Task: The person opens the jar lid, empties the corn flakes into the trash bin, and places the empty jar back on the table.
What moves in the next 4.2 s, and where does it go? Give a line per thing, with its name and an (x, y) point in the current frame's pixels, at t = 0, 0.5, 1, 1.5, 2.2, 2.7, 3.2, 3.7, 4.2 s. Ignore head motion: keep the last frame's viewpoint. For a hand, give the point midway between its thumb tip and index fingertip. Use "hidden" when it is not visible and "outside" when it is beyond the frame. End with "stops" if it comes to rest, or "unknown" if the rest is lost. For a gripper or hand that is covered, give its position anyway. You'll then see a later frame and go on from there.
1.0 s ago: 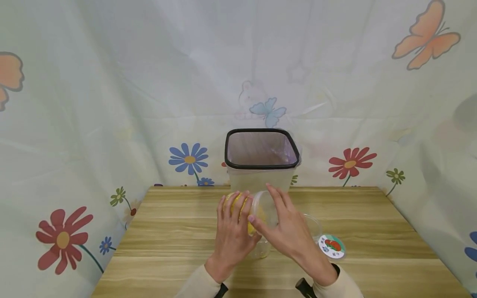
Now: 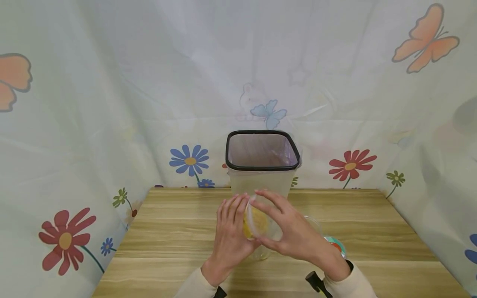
translucent round jar lid: (261, 217) (261, 215) (262, 211) (262, 212) (260, 216) (264, 214) (264, 213) (269, 213) (276, 211)
right hand: (257, 218) (257, 213) (260, 199) (256, 204) (258, 220) (263, 204) (261, 201) (260, 206) (267, 205)

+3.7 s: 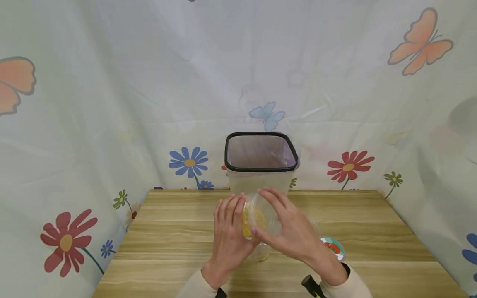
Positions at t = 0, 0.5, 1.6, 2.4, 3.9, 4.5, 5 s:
clear plastic corn flake jar: (243, 215) (242, 216) (214, 220) (194, 226) stops
translucent round jar lid: (266, 214) (273, 212) (253, 229) (232, 236) (224, 251) (227, 254) (229, 255)
left hand: (259, 213) (253, 212) (221, 217) (200, 223) stops
right hand: (258, 207) (265, 207) (247, 225) (228, 235) (219, 250) (223, 252) (223, 255)

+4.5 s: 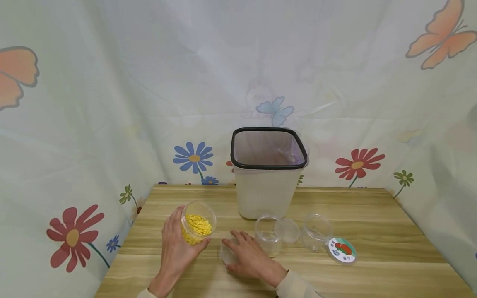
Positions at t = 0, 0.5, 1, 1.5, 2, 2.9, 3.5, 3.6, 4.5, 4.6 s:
clear plastic corn flake jar: (197, 224) (197, 224) (196, 223) (196, 218) (202, 207) (214, 184) (221, 170) (222, 167) (227, 148) (227, 146)
left hand: (203, 222) (203, 222) (202, 220) (202, 216) (209, 204) (220, 182) (226, 169) (227, 166) (232, 147) (232, 144)
right hand: (228, 250) (228, 253) (225, 251) (224, 249) (231, 239) (263, 203) (283, 172) (285, 167) (296, 142) (296, 141)

